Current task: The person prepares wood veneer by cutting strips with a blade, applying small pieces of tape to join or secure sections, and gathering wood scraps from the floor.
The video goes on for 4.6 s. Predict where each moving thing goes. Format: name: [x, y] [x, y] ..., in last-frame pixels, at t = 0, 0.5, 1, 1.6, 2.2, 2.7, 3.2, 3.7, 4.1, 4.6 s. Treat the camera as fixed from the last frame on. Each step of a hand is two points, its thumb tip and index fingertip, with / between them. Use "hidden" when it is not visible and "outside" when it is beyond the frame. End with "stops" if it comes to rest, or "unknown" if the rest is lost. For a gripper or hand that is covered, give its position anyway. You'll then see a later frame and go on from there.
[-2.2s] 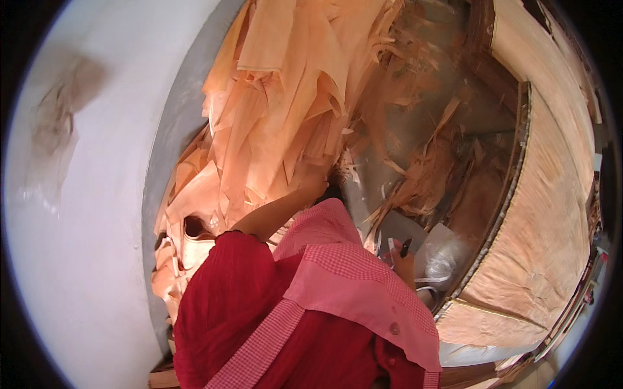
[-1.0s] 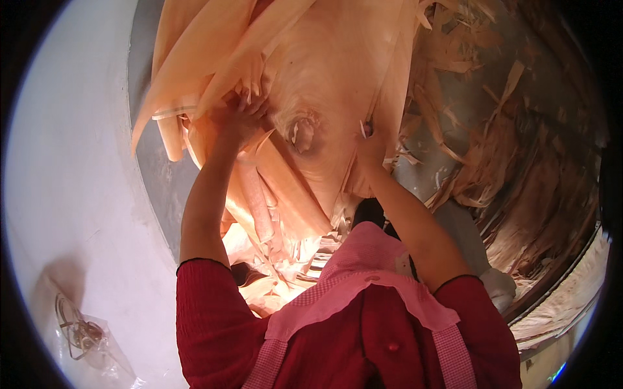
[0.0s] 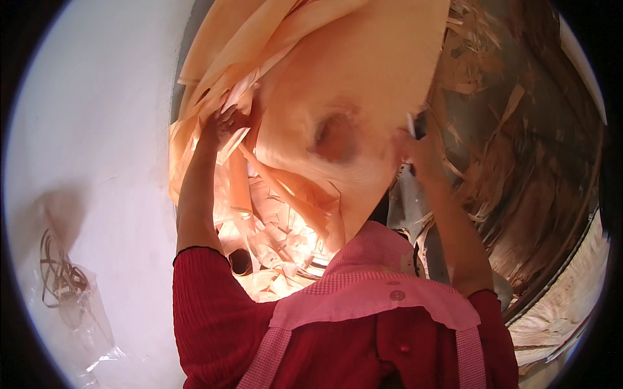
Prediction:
large veneer sheet with knot hole: [355, 68] [410, 26] [294, 252] hidden hidden outside hidden [529, 376] [546, 346] [549, 336]
black cutting blade: [419, 131] [433, 116] [407, 388] outside outside outside outside outside hidden hidden
white tape strip: [411, 126] [423, 196] outside outside outside outside outside hidden hidden hidden
bunch of veneer offcuts: [238, 53] outside hidden hidden hidden hidden hidden hidden hidden hidden
left hand: [236, 127]/[240, 119] [283, 126]/[287, 114] [123, 303]/[118, 292] unknown
right hand: [399, 130]/[403, 129] [408, 129]/[413, 126] outside/[377, 383] outside outside outside outside unknown

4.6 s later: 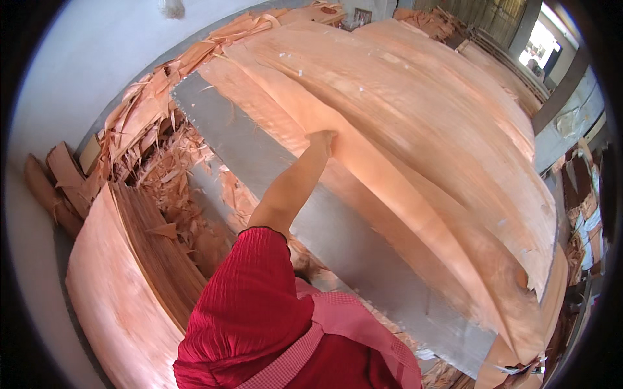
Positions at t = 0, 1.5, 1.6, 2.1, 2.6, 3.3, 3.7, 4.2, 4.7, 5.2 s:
large veneer sheet with knot hole: [399, 190] [339, 152] [327, 155] [297, 144] stops
black cutting blade: [516, 369] [401, 227] [391, 202] [346, 134] [375, 115] [376, 121] [385, 122] [371, 103] [355, 89] [353, 93]
white tape strip: hidden [395, 214] [348, 226] [324, 153] [345, 138] [344, 142] [347, 154] [344, 130] [344, 109] [343, 110]
left hand: [326, 122]/[315, 125] [278, 134]/[282, 131] [265, 140]/[267, 136] [339, 101]/[349, 92] [361, 110]/[369, 104] [368, 105]/[376, 101] [366, 111]/[372, 113] [360, 96]/[368, 93] [342, 74]/[347, 68] [331, 77]/[337, 76]
right hand: [532, 365]/[541, 362] [390, 215]/[399, 215] [381, 192]/[387, 194] [343, 125]/[342, 131] [377, 106]/[374, 110] [375, 115]/[371, 117] [376, 124]/[379, 129] [367, 97]/[365, 99] [349, 84]/[350, 87] [346, 92]/[346, 94]

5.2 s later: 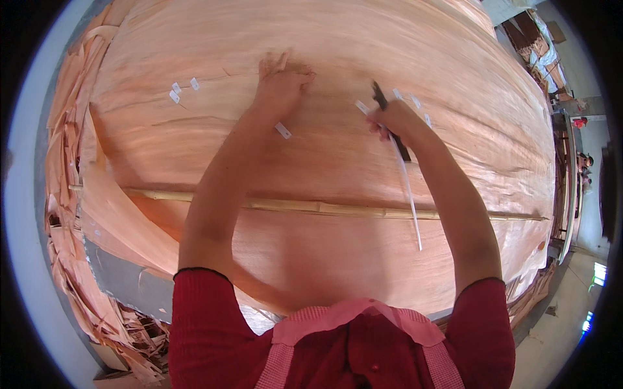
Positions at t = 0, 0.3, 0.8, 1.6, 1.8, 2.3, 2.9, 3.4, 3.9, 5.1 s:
large veneer sheet with knot hole: [326, 258] [326, 258] [325, 253] [243, 332] [248, 262] [272, 267] [323, 165] stops
black cutting blade: [390, 120] [389, 143] [441, 285] [389, 311] [374, 322] [356, 330] [338, 341] [337, 334] [344, 351] [264, 348]
white tape strip: [406, 180] [399, 205] [434, 313] [371, 337] [356, 341] [323, 348] [316, 341] hidden hidden hidden
narrow veneer strip: hidden hidden [98, 197] [89, 258] [104, 212] [176, 297] [286, 283] [197, 328] [191, 330] [181, 310]
left hand: [301, 86]/[309, 75] [354, 149]/[363, 141] [131, 168]/[118, 171] [100, 259]/[84, 265] [102, 189]/[95, 184] [142, 290]/[144, 283] [121, 242]/[111, 239] [100, 233]/[97, 232] [112, 278]/[103, 268] [135, 276]/[128, 268]
right hand: [369, 117]/[371, 123] [370, 129]/[371, 137] [423, 285]/[423, 280] [378, 314]/[382, 298] [359, 318]/[366, 304] [343, 325]/[348, 321] [341, 334]/[338, 329] [336, 324]/[333, 315] [355, 343]/[349, 339] [249, 353]/[256, 346]

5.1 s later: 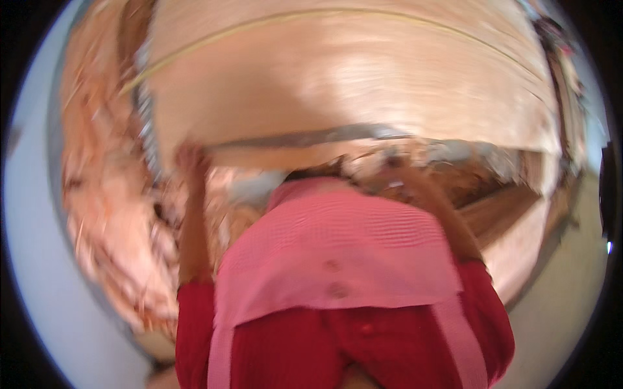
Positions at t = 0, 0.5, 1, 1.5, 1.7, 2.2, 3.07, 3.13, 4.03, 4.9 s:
black cutting blade: [393, 163] [308, 178] [349, 176] [348, 163] [349, 168] [242, 161] [412, 165] [414, 165] [375, 136] [483, 196]
white tape strip: hidden hidden [339, 159] [327, 178] hidden hidden [417, 147] [418, 146] hidden [474, 193]
narrow veneer strip: [287, 156] [268, 166] [274, 156] [273, 149] [266, 149] [272, 149] [356, 135] [360, 135] [355, 145] hidden
left hand: [206, 159]/[198, 146] [190, 164]/[180, 150] [199, 166]/[191, 147] [217, 171]/[219, 153] [217, 172]/[218, 154] [223, 168]/[225, 149] [332, 163]/[348, 144] [336, 162]/[352, 144] [345, 144]/[356, 132] [473, 87]/[480, 80]
right hand: [380, 175]/[379, 176] [304, 168]/[303, 168] [336, 164]/[335, 160] [340, 148]/[341, 148] [332, 163]/[333, 164] [227, 151]/[232, 149] [417, 150]/[413, 147] [417, 152]/[415, 151] [376, 140]/[378, 142] [486, 186]/[485, 186]

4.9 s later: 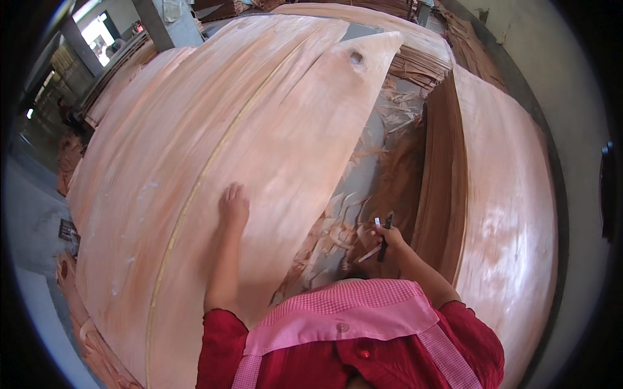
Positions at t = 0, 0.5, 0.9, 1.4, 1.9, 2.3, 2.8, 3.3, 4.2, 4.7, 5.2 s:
large veneer sheet with knot hole: [282, 185] [335, 114] [338, 107] [350, 38] [329, 80] [327, 81] [311, 127] [243, 263] stops
black cutting blade: [386, 235] [410, 114] [400, 78] [392, 26] [376, 49] [378, 49] [379, 46] [362, 52] [268, 128] [257, 230] [257, 249]
white tape strip: [372, 251] [395, 128] [396, 70] [387, 22] hidden hidden hidden hidden [299, 144] [283, 209] [281, 220]
left hand: [245, 200]/[241, 186] [301, 78]/[295, 72] [325, 65]/[321, 64] [299, 35]/[292, 32] [290, 62]/[289, 60] [322, 76]/[307, 68] [319, 98]/[304, 98] [326, 213]/[321, 230] [280, 244]/[284, 239] [282, 256]/[275, 268] [277, 252]/[267, 267]
right hand: [376, 223]/[375, 227] [398, 107]/[398, 109] [395, 71]/[393, 71] [386, 22]/[386, 22] [367, 46]/[368, 49] [370, 47]/[369, 49] [375, 46]/[371, 46] [357, 56]/[355, 59] [271, 143]/[267, 145] [265, 244]/[265, 241] [267, 258]/[267, 254]

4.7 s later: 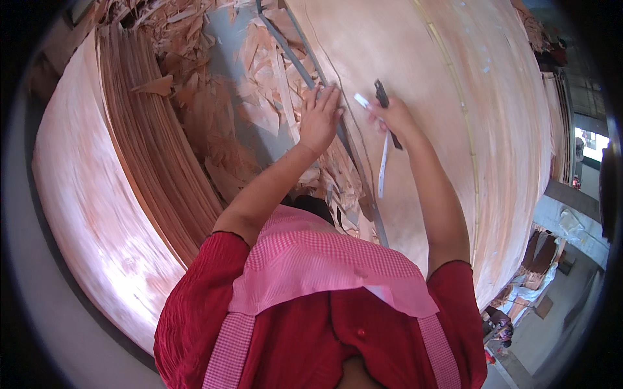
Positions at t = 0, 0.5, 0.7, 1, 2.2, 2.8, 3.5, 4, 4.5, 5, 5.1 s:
large veneer sheet with knot hole: [399, 83] [399, 83] [399, 83] [399, 83] [399, 83] [392, 132] [369, 82] [325, 17] [325, 17] [320, 9] [317, 5]
black cutting blade: [387, 114] [368, 97] [367, 81] [477, 163] [471, 249] [361, 218] [381, 57] outside outside outside outside
white tape strip: [385, 156] [374, 144] [386, 140] [425, 163] [447, 230] hidden hidden hidden hidden hidden hidden
long bamboo pole: [458, 88] [458, 88] [458, 88] [458, 88] [458, 88] [458, 88] [458, 88] outside outside outside outside
left hand: [342, 112]/[336, 94] [349, 112]/[344, 89] [349, 112]/[351, 91] [345, 146]/[354, 125] [332, 105]/[346, 87] outside outside outside outside outside outside
right hand: [369, 108]/[370, 110] [351, 97]/[353, 101] [373, 90]/[376, 91] [458, 151]/[451, 148] [456, 247]/[455, 246] [352, 207]/[357, 209] [395, 198]/[400, 206] outside outside outside outside

